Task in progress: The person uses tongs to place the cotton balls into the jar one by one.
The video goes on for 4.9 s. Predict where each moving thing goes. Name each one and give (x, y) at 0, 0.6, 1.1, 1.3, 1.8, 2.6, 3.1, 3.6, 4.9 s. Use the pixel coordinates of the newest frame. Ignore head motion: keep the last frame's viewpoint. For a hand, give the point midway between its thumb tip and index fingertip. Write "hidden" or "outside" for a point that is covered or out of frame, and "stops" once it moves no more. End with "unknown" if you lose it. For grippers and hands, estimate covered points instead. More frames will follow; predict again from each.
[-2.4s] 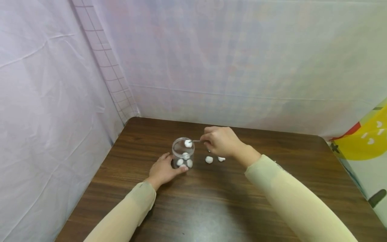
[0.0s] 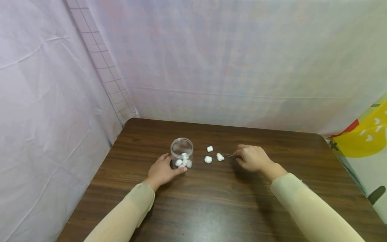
small metal tongs: (232, 156) (230, 158) (229, 158) (229, 158) (231, 158) (230, 158) (232, 155) (220, 144) (195, 145)
oblong white cotton ball: (220, 157) (220, 157) (220, 158) (220, 158) (222, 159) (221, 158) (223, 155) (210, 144) (186, 147)
right hand: (240, 157) (238, 158) (238, 159) (238, 158) (240, 158) (239, 158) (241, 155) (230, 145) (206, 144)

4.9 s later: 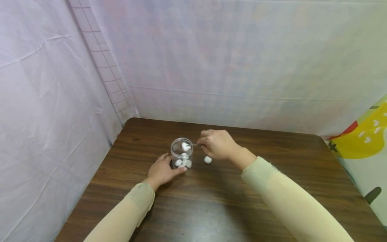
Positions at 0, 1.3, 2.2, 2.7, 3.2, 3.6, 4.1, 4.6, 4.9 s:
small metal tongs: (195, 145) (221, 158) (216, 159) (216, 159) (218, 158) (219, 157) (221, 156) (219, 146) (212, 139)
round white cotton ball: (207, 160) (207, 160) (207, 160) (208, 160) (210, 159) (210, 159) (212, 157) (210, 147) (202, 140)
right hand: (206, 144) (229, 157) (226, 160) (226, 159) (228, 158) (229, 158) (230, 156) (229, 148) (222, 141)

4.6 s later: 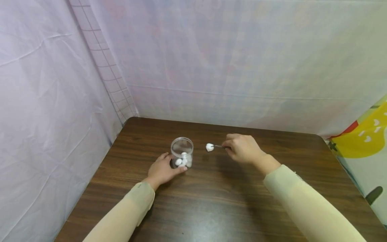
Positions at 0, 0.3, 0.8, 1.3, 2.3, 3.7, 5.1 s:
small metal tongs: (219, 146) (212, 139) (197, 141) (195, 145) (204, 142) (218, 147) (220, 149)
round white cotton ball: (210, 147) (202, 139) (187, 143) (186, 148) hidden hidden hidden
right hand: (229, 147) (223, 140) (209, 141) (207, 144) (216, 143) (227, 148) (229, 150)

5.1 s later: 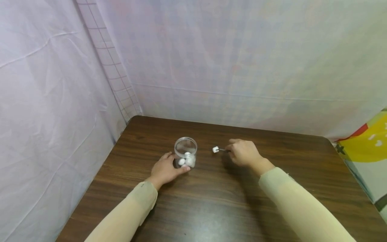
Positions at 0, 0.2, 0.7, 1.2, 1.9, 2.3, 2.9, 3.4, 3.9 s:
small metal tongs: (224, 149) (225, 149) (220, 141) (206, 140) (199, 145) (201, 144) (226, 165) (226, 170) (224, 172)
squarish white cotton ball: (215, 149) (216, 148) (210, 140) (197, 139) (182, 154) stops
right hand: (233, 150) (235, 150) (230, 143) (217, 141) (211, 145) (213, 144) (235, 165) (235, 171) (232, 173)

